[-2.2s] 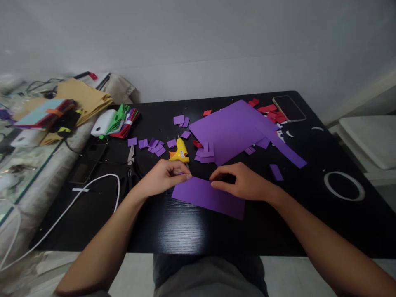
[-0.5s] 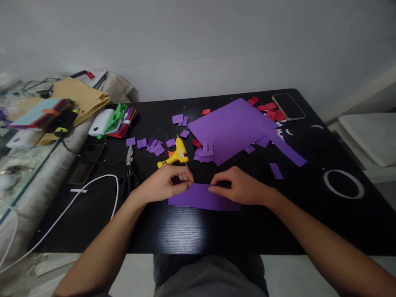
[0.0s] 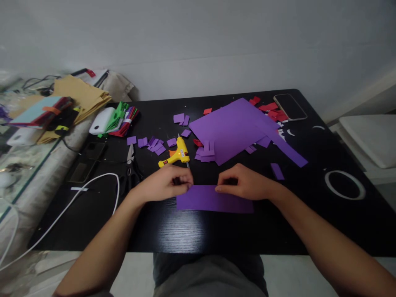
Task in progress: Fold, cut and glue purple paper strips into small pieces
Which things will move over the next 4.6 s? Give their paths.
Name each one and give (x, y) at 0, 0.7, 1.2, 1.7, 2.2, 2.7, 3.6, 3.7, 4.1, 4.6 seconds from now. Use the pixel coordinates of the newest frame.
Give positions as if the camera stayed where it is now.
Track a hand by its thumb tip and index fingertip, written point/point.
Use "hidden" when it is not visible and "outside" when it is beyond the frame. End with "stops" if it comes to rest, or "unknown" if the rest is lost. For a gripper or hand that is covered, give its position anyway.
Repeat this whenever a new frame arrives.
purple paper strip: (214, 199) (212, 186) (221, 200) (189, 178) (203, 175) (225, 208) (220, 186) (220, 186) (219, 184) (215, 180)
left hand: (187, 187)/(190, 190) (190, 167)/(191, 162) (201, 180)/(199, 182) (172, 154)/(169, 156) (175, 156)/(173, 156) (194, 174)/(194, 172) (192, 163)/(189, 156) (192, 164)/(189, 156) (192, 164)/(188, 158) (189, 170)/(188, 163)
right hand: (214, 190)/(221, 194) (216, 181)/(222, 185) (210, 184)/(213, 184) (219, 177)/(222, 177) (239, 168)/(241, 173) (217, 198)/(217, 193) (218, 185)/(211, 176) (217, 184)/(211, 176) (217, 184)/(210, 174) (216, 184)/(210, 165)

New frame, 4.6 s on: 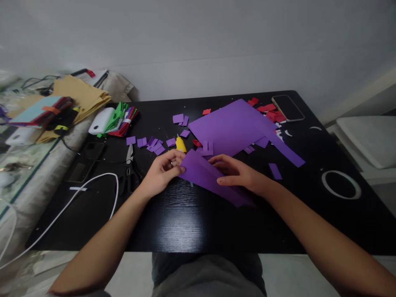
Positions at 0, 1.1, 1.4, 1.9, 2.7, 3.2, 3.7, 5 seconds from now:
purple paper strip: (213, 179) (201, 156) (206, 158) (206, 159) (215, 197) (219, 204) (192, 178) (201, 177)
left hand: (188, 170)/(187, 162) (182, 156)/(181, 149) (185, 160)/(184, 150) (178, 156)/(179, 152) (186, 164)/(196, 164) (200, 175)/(198, 177) (173, 158)/(171, 162) (173, 156)/(170, 161)

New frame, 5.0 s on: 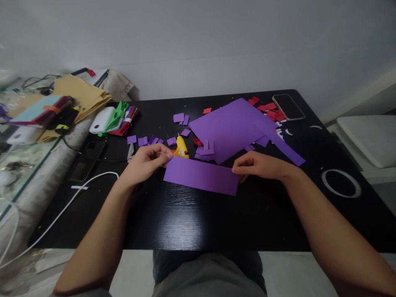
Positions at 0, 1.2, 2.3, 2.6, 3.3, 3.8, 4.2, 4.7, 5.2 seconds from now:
purple paper strip: (202, 176) (197, 179) (225, 211) (223, 202) (214, 211) (209, 222) (208, 223) (207, 224) (209, 230)
left hand: (174, 155)/(171, 160) (175, 153)/(172, 157) (200, 175)/(200, 167) (200, 171)/(197, 161) (202, 172)/(201, 173) (205, 178)/(203, 183) (205, 181)/(203, 185) (205, 180)/(203, 184) (205, 177)/(204, 182)
right hand: (231, 173)/(233, 178) (218, 175)/(222, 176) (209, 194)/(209, 191) (211, 182)/(208, 176) (210, 192)/(204, 160) (205, 182)/(206, 181) (206, 185)/(208, 182) (206, 184)/(209, 183) (206, 181)/(209, 181)

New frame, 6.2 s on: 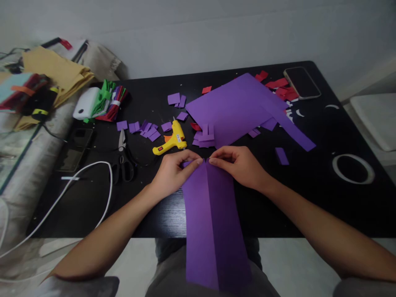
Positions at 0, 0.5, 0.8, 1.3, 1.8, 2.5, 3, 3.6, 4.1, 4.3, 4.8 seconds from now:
purple paper strip: (213, 223) (225, 192) (221, 194) (222, 197) (212, 195) (211, 188) (210, 188) (210, 188) (208, 188) (209, 196) (213, 202)
purple paper strip: hidden hidden hidden hidden (244, 200) (243, 191) (245, 191) (245, 191) (250, 188) (252, 184) (270, 186)
left hand: (202, 161)/(201, 162) (209, 187)/(215, 168) (215, 188)/(214, 166) unknown
right hand: (207, 161)/(208, 161) (225, 151)/(220, 143) (228, 172)/(220, 155) (228, 176)/(224, 157) (232, 175)/(229, 153) (231, 186)/(231, 165) (233, 186)/(234, 163) (230, 189)/(236, 162) (234, 188)/(239, 162) (239, 184)/(239, 160) (243, 164)/(239, 147)

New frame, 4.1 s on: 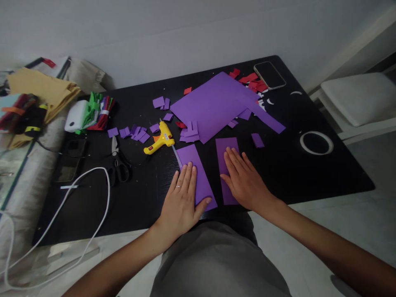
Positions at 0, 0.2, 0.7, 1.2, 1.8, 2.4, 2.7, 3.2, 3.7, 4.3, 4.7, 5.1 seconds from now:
purple paper strip: (197, 178) (199, 185) (202, 189) (165, 122) (180, 151) (206, 169) (207, 182) (194, 182) (186, 190) (186, 191) (186, 191) (182, 175)
purple paper strip: (230, 171) (231, 167) (242, 164) (239, 161) stops
left hand: (209, 198)/(198, 168) (209, 206)/(204, 175) (202, 218)/(212, 209) (122, 121)/(120, 110) (134, 125)/(170, 149) (174, 148)/(179, 148) (176, 152)/(180, 146) (165, 163)/(172, 140) (184, 166)/(182, 148) (186, 165)/(182, 149) (186, 165)/(183, 149) (173, 143)/(172, 139)
right hand: (221, 175)/(222, 152) (225, 171)/(222, 150) (224, 152)/(220, 138) (213, 110)/(192, 125) (205, 134)/(206, 133) (212, 139)/(211, 140) (210, 146)/(207, 147) (200, 157)/(195, 148) (188, 162)/(191, 164) (188, 163)/(191, 165) (191, 160)/(192, 164) (197, 155)/(192, 145)

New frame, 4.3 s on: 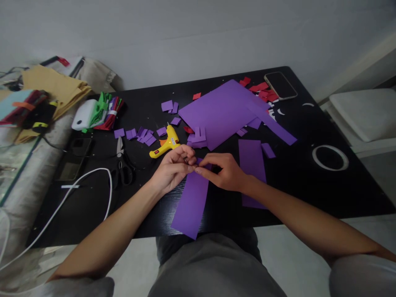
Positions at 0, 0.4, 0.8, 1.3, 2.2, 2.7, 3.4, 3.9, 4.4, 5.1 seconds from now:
purple paper strip: (192, 200) (192, 200) (188, 182) (184, 182) (176, 190) (172, 189) stops
left hand: (194, 172)/(190, 155) (193, 172)/(191, 155) (181, 149)/(181, 144) unknown
right hand: (195, 170)/(198, 172) (198, 167)/(199, 171) (204, 162)/(200, 152) (202, 158)/(204, 153) (203, 154)/(203, 150) (204, 158)/(202, 151) (209, 145)/(205, 149) (207, 148)/(201, 155) (212, 138)/(211, 149) (209, 145)/(207, 142)

